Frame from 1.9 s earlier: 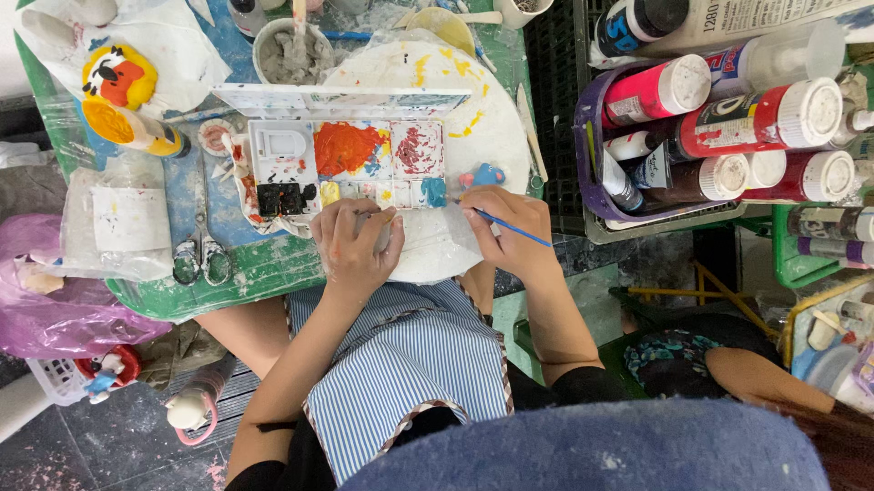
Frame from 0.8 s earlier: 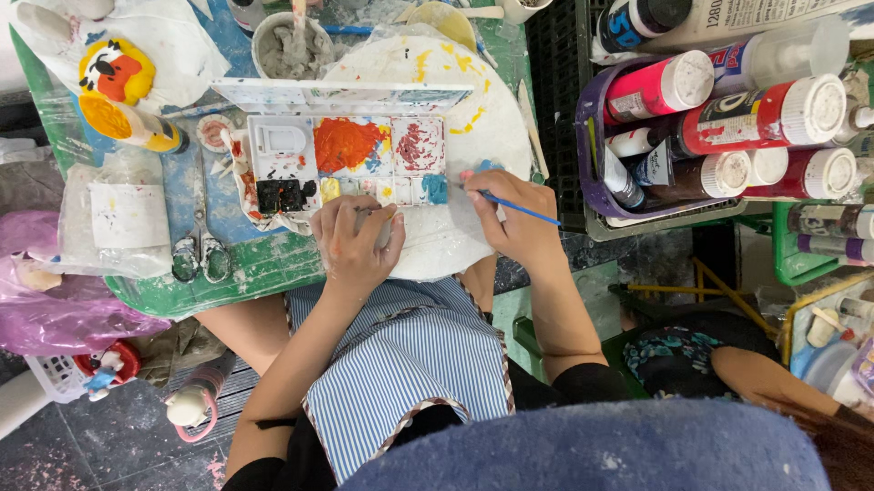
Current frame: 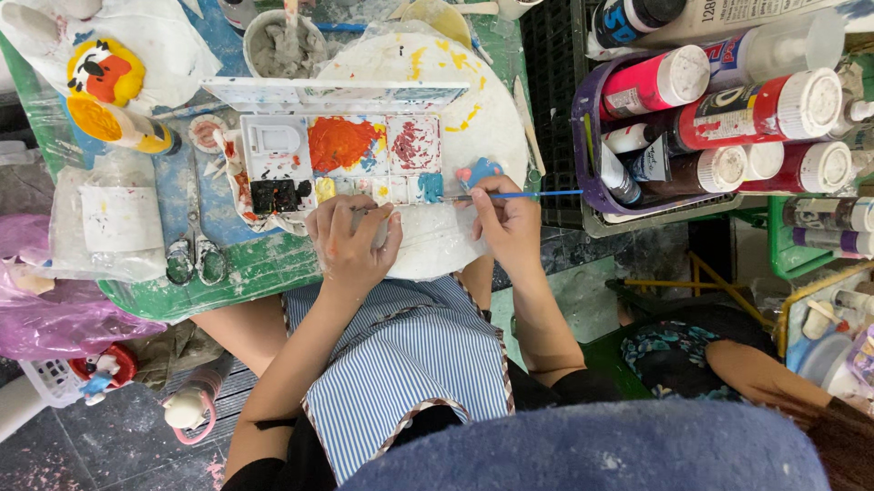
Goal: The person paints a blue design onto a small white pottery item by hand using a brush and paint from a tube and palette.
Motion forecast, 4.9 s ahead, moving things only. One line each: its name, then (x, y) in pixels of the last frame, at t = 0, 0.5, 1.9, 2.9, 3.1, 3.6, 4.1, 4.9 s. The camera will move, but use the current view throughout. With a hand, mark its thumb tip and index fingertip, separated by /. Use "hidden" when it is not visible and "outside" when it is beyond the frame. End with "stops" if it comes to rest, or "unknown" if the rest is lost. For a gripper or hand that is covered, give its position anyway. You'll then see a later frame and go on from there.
blue-handled paintbrush: (511, 195) (517, 193) (511, 211) (552, 190) (551, 190) (547, 193) (549, 195) (512, 224)
right hand: (475, 189)/(472, 192) (484, 186)/(478, 190) (477, 198)/(475, 190) (539, 185)/(533, 187) (532, 186)/(526, 186) (525, 189)/(525, 184) (523, 192)/(528, 187) (477, 209)/(483, 206)

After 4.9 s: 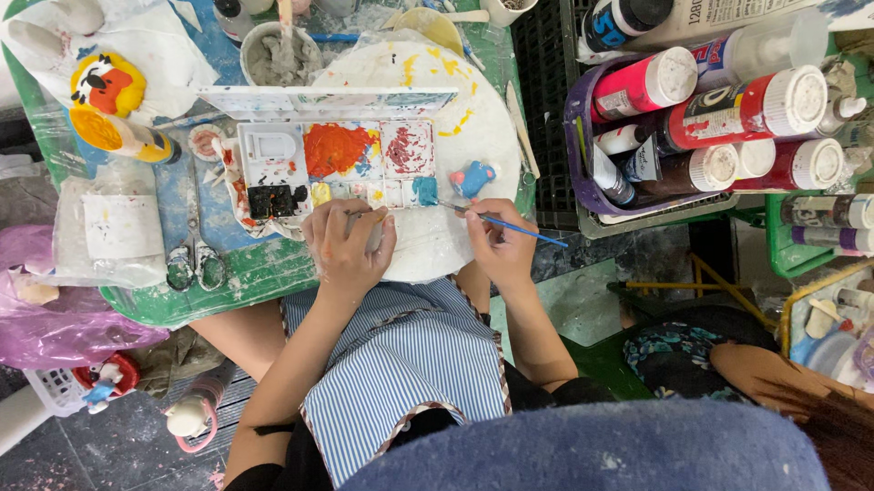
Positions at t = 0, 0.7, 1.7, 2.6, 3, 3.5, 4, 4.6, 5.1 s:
blue-handled paintbrush: (505, 225) (493, 241) (642, 252) (470, 245) (434, 232) (443, 247) (446, 253) (448, 247) (444, 232)
blue Mont Marte acrylic paint tube: (642, 162) (642, 162) hidden (378, 217) (325, 216) (324, 221) (329, 225) (330, 218) (330, 227)
black paint tube cap: hidden hidden hidden (463, 228) (410, 222) (407, 225) (410, 227) (414, 218) (413, 220)
left hand: (389, 219)/(382, 213) (385, 218)/(380, 213) (620, 145)/(619, 142) (419, 242)/(408, 192) (356, 205)/(346, 195) (358, 218)/(364, 213) (374, 223)/(369, 213) (378, 216)/(369, 203) (373, 221)/(362, 211)
right hand: (471, 212)/(476, 208) (466, 229)/(469, 222) (612, 232)/(628, 236) (434, 249)/(465, 226) (399, 237)/(414, 232) (395, 241)/(435, 235) (404, 250)/(420, 222) (405, 236)/(445, 224) (414, 222)/(437, 215)

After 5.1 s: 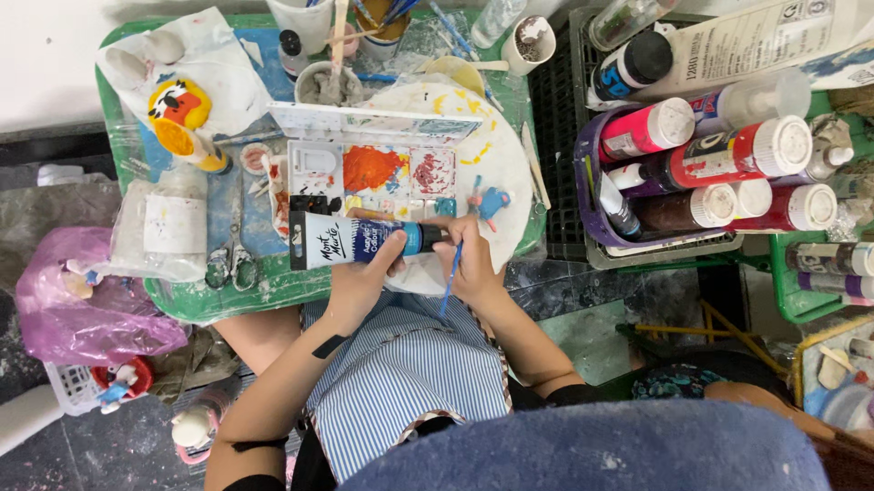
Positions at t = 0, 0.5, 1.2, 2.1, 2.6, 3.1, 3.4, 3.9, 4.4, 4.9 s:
blue-handled paintbrush: (459, 252) (466, 251) (491, 271) (484, 262) (484, 254) (482, 254) (484, 251) (483, 252) (490, 239) (487, 248)
blue Mont Marte acrylic paint tube: (355, 240) (312, 218) (330, 212) stops
black paint tube cap: (432, 239) (432, 252) (446, 257) stops
left hand: (395, 237)/(385, 228) (345, 216)/(348, 209) (354, 216)/(356, 214) stops
right hand: (431, 242)/(454, 236) (429, 273)/(459, 260) (469, 261)/(472, 254) (468, 250)/(461, 244) (478, 249)/(469, 244) (469, 245)/(461, 242) (474, 243)/(467, 238) (472, 243)/(464, 239) (488, 233)/(477, 229) (478, 240)/(469, 235)

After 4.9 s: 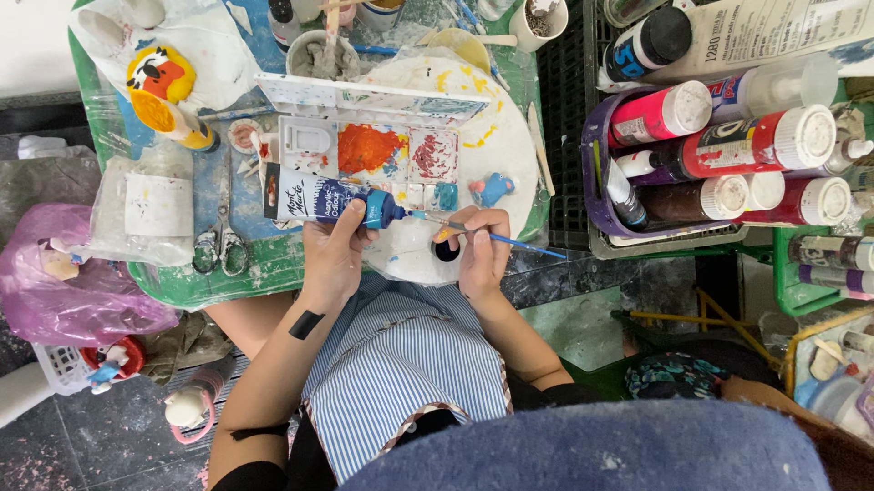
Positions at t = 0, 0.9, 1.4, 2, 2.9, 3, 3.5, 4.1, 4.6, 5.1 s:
blue-handled paintbrush: (490, 236) (493, 234) (521, 230) (514, 232) (518, 223) (511, 226) (511, 230) (504, 219) (502, 217) (514, 195)
blue Mont Marte acrylic paint tube: (328, 199) (327, 199) (341, 223) (343, 218) stops
left hand: (357, 204)/(358, 200) (353, 202)/(355, 197) (361, 230)/(363, 208) (364, 226)/(370, 221) stops
right hand: (482, 227)/(472, 222) (492, 231)/(480, 224) (495, 217)/(499, 214) (487, 217)/(486, 210) (493, 208)/(488, 205) (484, 213)/(481, 210) (482, 221)/(482, 216) (481, 214)/(482, 207) (481, 212)/(482, 207) (482, 195)/(481, 190)

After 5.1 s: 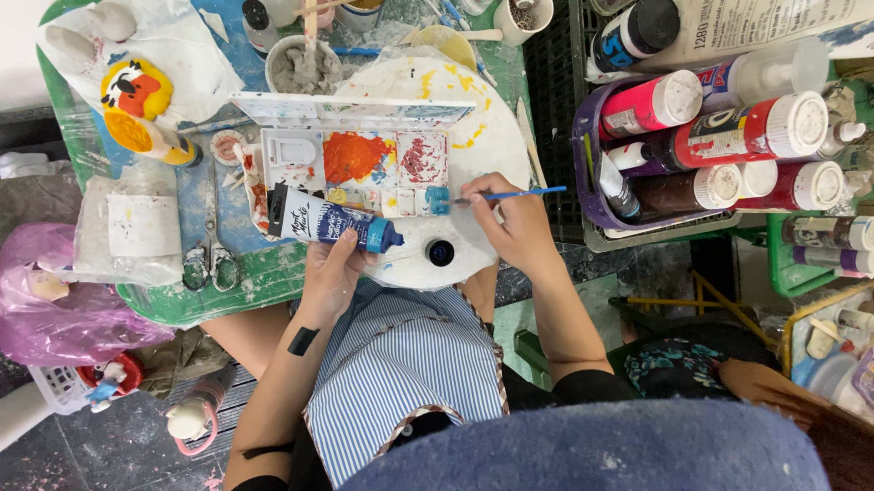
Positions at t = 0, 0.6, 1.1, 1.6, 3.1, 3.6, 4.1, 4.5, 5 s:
blue-handled paintbrush: (505, 195) (506, 207) (503, 213) (499, 215) (502, 213) (514, 204) (527, 210) (503, 242) (518, 243)
right hand: (472, 196)/(472, 191) (477, 198)/(475, 193) (473, 206)/(469, 199) (471, 209)/(466, 204) (473, 205)/(469, 198) (479, 201)/(472, 204) (505, 203)/(503, 200) (476, 230)/(478, 220) (492, 229)/(489, 222)

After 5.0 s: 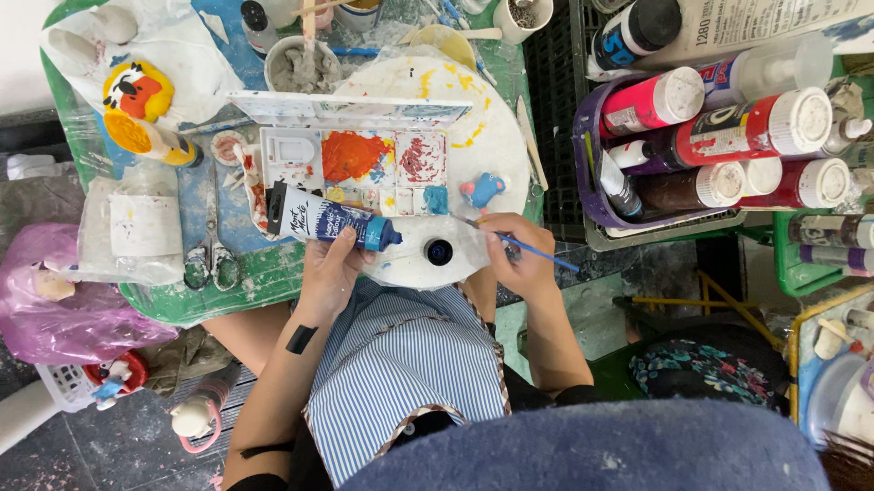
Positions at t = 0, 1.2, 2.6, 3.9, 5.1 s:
blue-handled paintbrush: (516, 243) (500, 232) (509, 223) (494, 215) (492, 212)
blue Mont Marte acrylic paint tube: (329, 221) (328, 219) (337, 173) (331, 173) (328, 172)
left hand: (349, 228)/(356, 221) (353, 231)/(354, 218) (383, 190)/(375, 180) (372, 185)/(362, 182) (369, 188)/(361, 183)
right hand: (490, 229)/(487, 221) (479, 223)/(474, 215) (485, 214)/(481, 209) (475, 210)/(470, 205) (481, 204)/(473, 204)

